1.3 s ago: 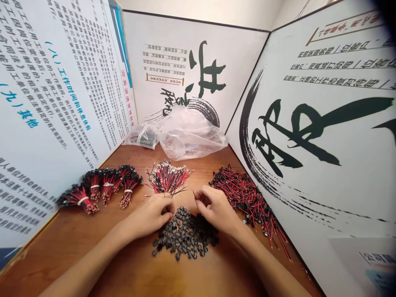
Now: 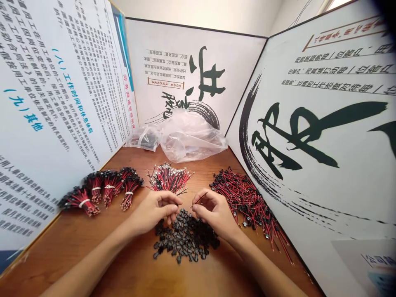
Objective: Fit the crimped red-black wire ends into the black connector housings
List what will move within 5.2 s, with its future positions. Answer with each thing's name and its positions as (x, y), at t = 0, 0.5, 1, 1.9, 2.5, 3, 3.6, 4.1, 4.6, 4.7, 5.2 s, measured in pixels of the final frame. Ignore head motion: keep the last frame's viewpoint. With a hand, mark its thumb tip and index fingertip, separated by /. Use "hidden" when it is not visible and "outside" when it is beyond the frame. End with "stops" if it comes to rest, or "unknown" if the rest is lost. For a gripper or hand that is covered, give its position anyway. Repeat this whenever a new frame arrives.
black connector housing: (179, 206) (183, 210) (184, 211) (184, 213) (179, 204) (165, 190) (164, 190) (174, 200) (181, 209) stops
black crimped wire: (192, 207) (188, 211) (190, 212) (190, 215) (191, 207) hidden hidden (187, 204) (191, 214) stops
red crimped wire: hidden hidden hidden hidden hidden hidden hidden (189, 190) (197, 205) stops
left hand: (180, 208)/(181, 206) (186, 209)/(182, 207) (187, 212)/(181, 208) (187, 215)/(184, 211) (180, 207)/(177, 203) (168, 190)/(166, 186) (167, 191)/(165, 188) (177, 202)/(178, 196) (184, 211)/(185, 208) stops
right hand: (193, 206)/(195, 207) (190, 212)/(190, 212) (192, 211)/(193, 213) (191, 213)/(190, 220) (192, 204)/(192, 208) (187, 183)/(184, 186) (188, 181)/(188, 182) (198, 189)/(203, 187) (199, 204)/(202, 204) (199, 204)/(202, 205) (199, 208)/(203, 208)

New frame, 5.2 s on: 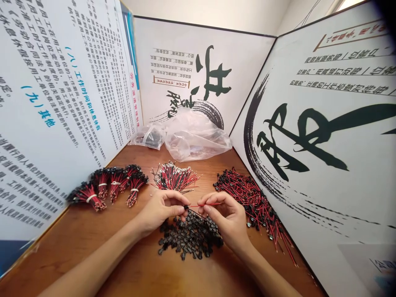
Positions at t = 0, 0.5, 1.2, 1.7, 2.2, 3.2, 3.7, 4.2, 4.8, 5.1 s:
black connector housing: (186, 207) (187, 208) (186, 209) (191, 213) (191, 216) hidden hidden hidden hidden hidden
red crimped wire: (203, 205) (206, 209) (201, 209) (203, 213) (201, 216) hidden hidden hidden hidden hidden
left hand: (190, 210)/(188, 206) (190, 211)/(188, 206) (190, 210)/(190, 209) (195, 216)/(195, 214) (196, 216)/(194, 214) unknown
right hand: (205, 206)/(208, 206) (203, 210)/(207, 211) (205, 212)/(207, 215) (199, 214)/(198, 218) (195, 216)/(195, 220) (230, 185)/(228, 187) (223, 188)/(221, 191) (201, 225)/(199, 228) (198, 211)/(193, 213) (197, 187)/(194, 190)

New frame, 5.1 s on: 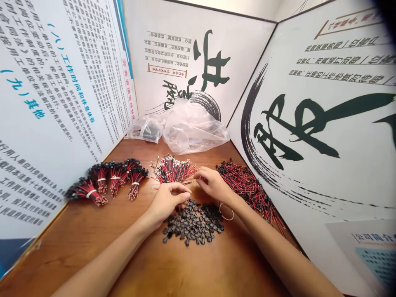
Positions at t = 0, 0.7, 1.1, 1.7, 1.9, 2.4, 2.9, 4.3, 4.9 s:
black connector housing: hidden (187, 193) (196, 202) (199, 205) (198, 205) (198, 207) (199, 208) (186, 192) (178, 184)
red crimped wire: hidden (198, 176) (209, 198) (217, 201) (217, 203) (221, 207) (222, 207) (198, 191) (199, 193)
left hand: (193, 195)/(190, 195) (193, 197)/(191, 191) (202, 207)/(198, 199) (206, 209)/(199, 203) (206, 210)/(199, 203) (205, 212)/(201, 205) (205, 214)/(201, 206) (191, 197)/(186, 191) (181, 187)/(177, 182)
right hand: (197, 179)/(194, 182) (204, 184)/(198, 178) (206, 200)/(206, 200) (208, 205)/(209, 206) (208, 206)/(209, 206) (210, 206)/(209, 208) (210, 207)/(210, 209) (201, 191)/(198, 193) (206, 188)/(206, 191)

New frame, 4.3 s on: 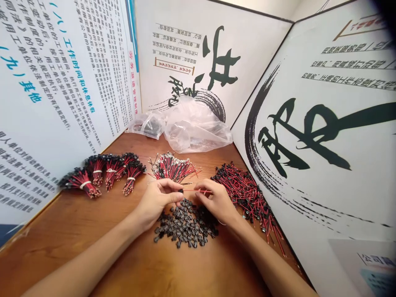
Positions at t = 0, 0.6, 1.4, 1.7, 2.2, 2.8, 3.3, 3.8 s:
black connector housing: (181, 191) (174, 182) (176, 186) (180, 190) (186, 199) stops
red crimped wire: (194, 191) (195, 193) (196, 196) (195, 201) (201, 196) (202, 195) (201, 193) (201, 192)
left hand: (187, 197)/(182, 190) (177, 185)/(173, 180) (184, 190)/(177, 184) (187, 193)/(180, 188) (192, 203)/(186, 198) (190, 202)/(185, 199) (187, 201)/(187, 201) (185, 202)/(188, 203)
right hand: (198, 192)/(195, 193) (203, 188)/(203, 191) (197, 200)/(196, 203) (194, 201)/(197, 201) (191, 200)/(191, 200) stops

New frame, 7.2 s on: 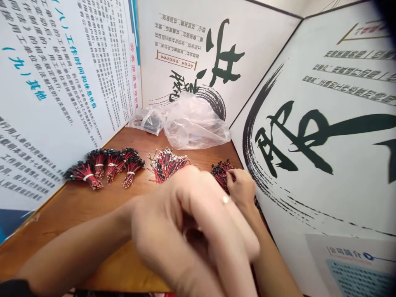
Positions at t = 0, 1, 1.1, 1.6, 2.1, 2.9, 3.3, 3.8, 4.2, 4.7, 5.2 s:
right hand: (231, 172)/(228, 174) (221, 176)/(219, 178) (221, 176)/(219, 179) (214, 189)/(213, 191) (212, 183)/(212, 186) (204, 184)/(197, 180) (201, 185)/(194, 179) (192, 198)/(188, 200) (191, 198)/(189, 202) (191, 199)/(190, 205) (188, 200)/(188, 206)

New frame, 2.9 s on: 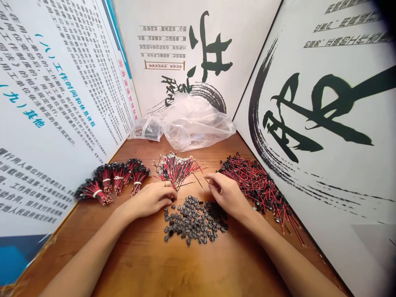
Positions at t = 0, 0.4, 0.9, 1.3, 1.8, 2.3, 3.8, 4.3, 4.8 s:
left hand: (171, 198)/(175, 201) (174, 196)/(177, 197) (185, 198)/(185, 196) (185, 199)/(188, 198) (188, 205)/(191, 202) (190, 208)/(190, 205) stops
right hand: (213, 184)/(205, 180) (210, 185)/(202, 180) (202, 201)/(198, 204) (201, 201)/(199, 206) (200, 203)/(200, 208) (197, 204)/(198, 210) (199, 207)/(198, 212) (195, 207)/(193, 211) (196, 207)/(193, 211)

